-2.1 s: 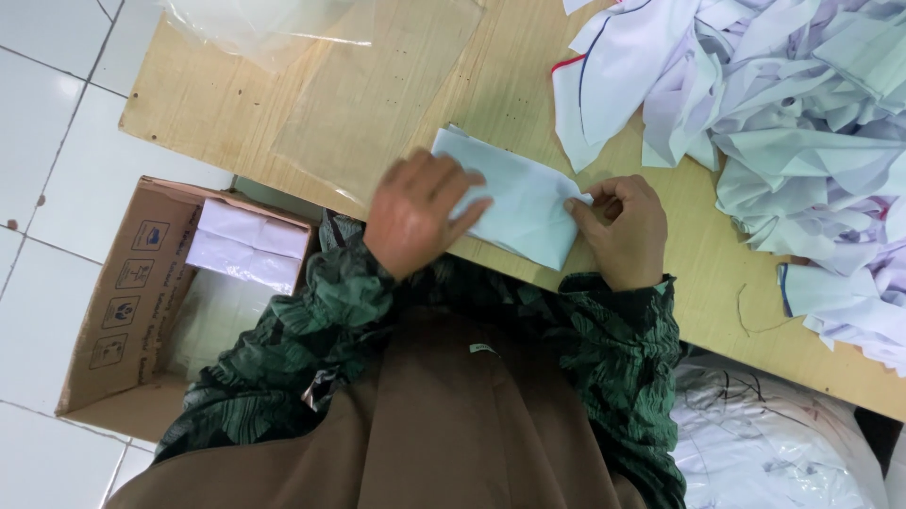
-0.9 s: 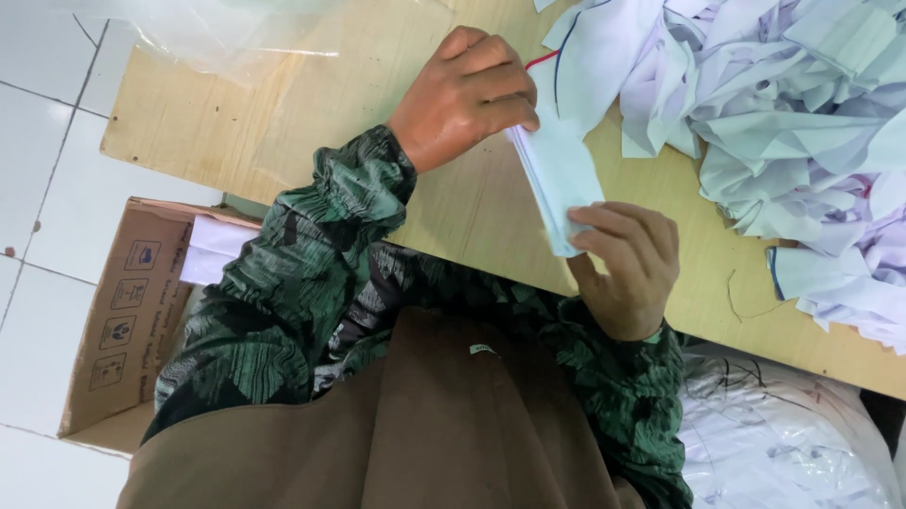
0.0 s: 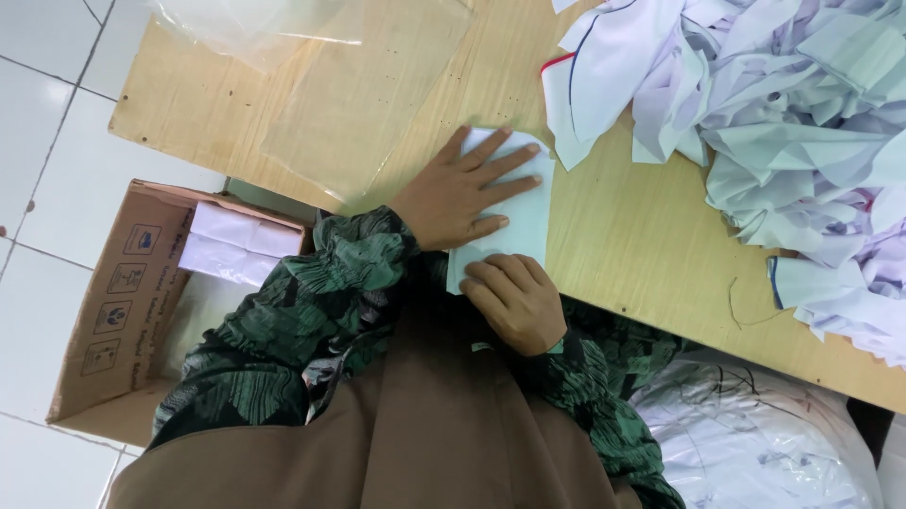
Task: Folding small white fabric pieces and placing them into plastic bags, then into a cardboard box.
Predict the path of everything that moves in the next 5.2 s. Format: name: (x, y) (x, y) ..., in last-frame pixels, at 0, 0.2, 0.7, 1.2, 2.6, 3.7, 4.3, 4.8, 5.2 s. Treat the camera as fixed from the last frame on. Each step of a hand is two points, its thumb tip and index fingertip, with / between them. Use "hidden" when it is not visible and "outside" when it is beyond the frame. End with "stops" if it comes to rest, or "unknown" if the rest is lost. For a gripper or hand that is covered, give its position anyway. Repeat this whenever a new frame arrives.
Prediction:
folded white fabric piece: (504, 212) (502, 212) (498, 207) (504, 191) (499, 189) (502, 180) (523, 196) (536, 219) (519, 179)
left hand: (511, 215)/(539, 178) (493, 194)/(524, 183) (465, 258)/(476, 252) (463, 216)/(465, 201) (481, 223)/(477, 210) (478, 166)/(473, 154) (518, 216)/(529, 206) (546, 237)/(549, 211) (540, 191)/(528, 171)
right hand: (459, 285)/(464, 282) (466, 283)/(467, 280) (478, 281)/(483, 257) (530, 218)/(530, 213) (509, 225)/(516, 216) (523, 175)/(539, 170) (546, 178)/(539, 177) (547, 199)/(552, 208) (534, 215)/(556, 181)

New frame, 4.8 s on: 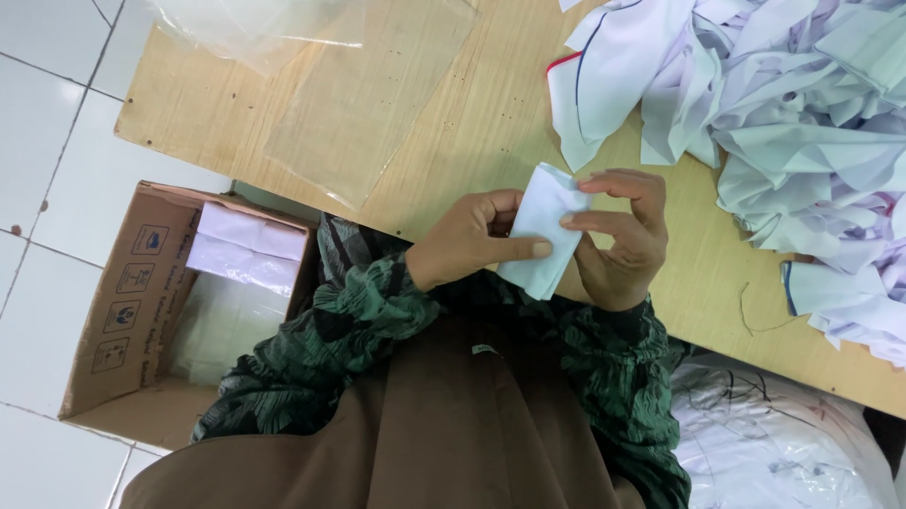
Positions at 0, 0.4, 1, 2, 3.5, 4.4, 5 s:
folded white fabric piece: (545, 230) (528, 190) (538, 216) (507, 172) (628, 196) (569, 218) (505, 161)
clear plastic bag: (371, 96) (371, 96) (371, 96) (369, 94) (467, 156) (472, 153) (460, 150)
left hand: (555, 249)/(558, 222) (550, 203)/(538, 181) (526, 214)/(536, 193) (444, 134)/(396, 56) (549, 247)/(542, 202) (546, 218)/(550, 213) (545, 221)/(547, 212)
right hand: (557, 210)/(562, 220) (543, 225)/(567, 191) (573, 208)/(569, 194) (529, 180)/(530, 166) (630, 219)/(648, 208) (584, 234)/(592, 219) (562, 210)/(579, 197)

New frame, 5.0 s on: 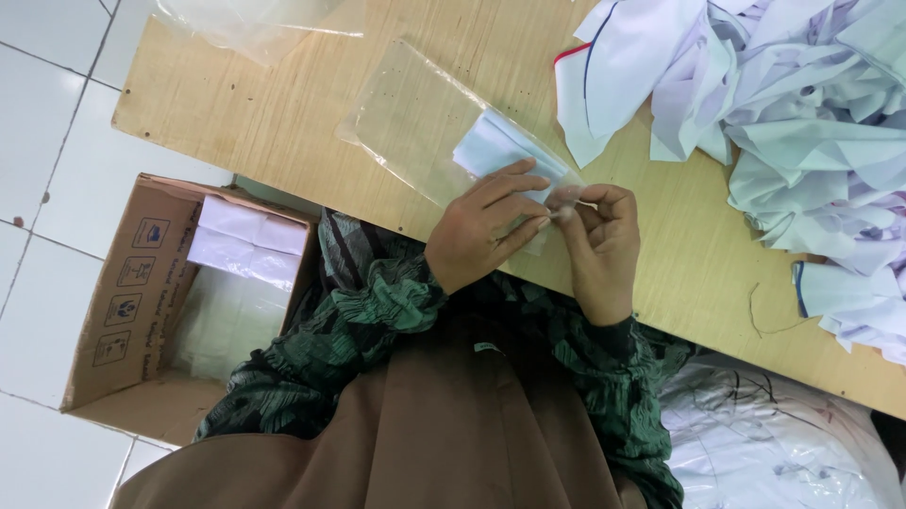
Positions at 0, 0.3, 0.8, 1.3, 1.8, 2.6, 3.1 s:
folded white fabric piece: (507, 157) (482, 144) (437, 122) (437, 120) (429, 88) (420, 85) (414, 86)
left hand: (547, 219)/(549, 210) (545, 213)/(546, 206) (537, 212)/(542, 205) (472, 190)/(460, 183) (470, 191)/(458, 156) (473, 197)/(466, 144) (496, 195)/(500, 128)
right hand: (565, 208)/(582, 194) (599, 200)/(567, 189) (580, 163)/(510, 146) (540, 180)/(508, 149) (515, 169)/(492, 124) (528, 174)/(521, 130) (539, 195)/(552, 136)

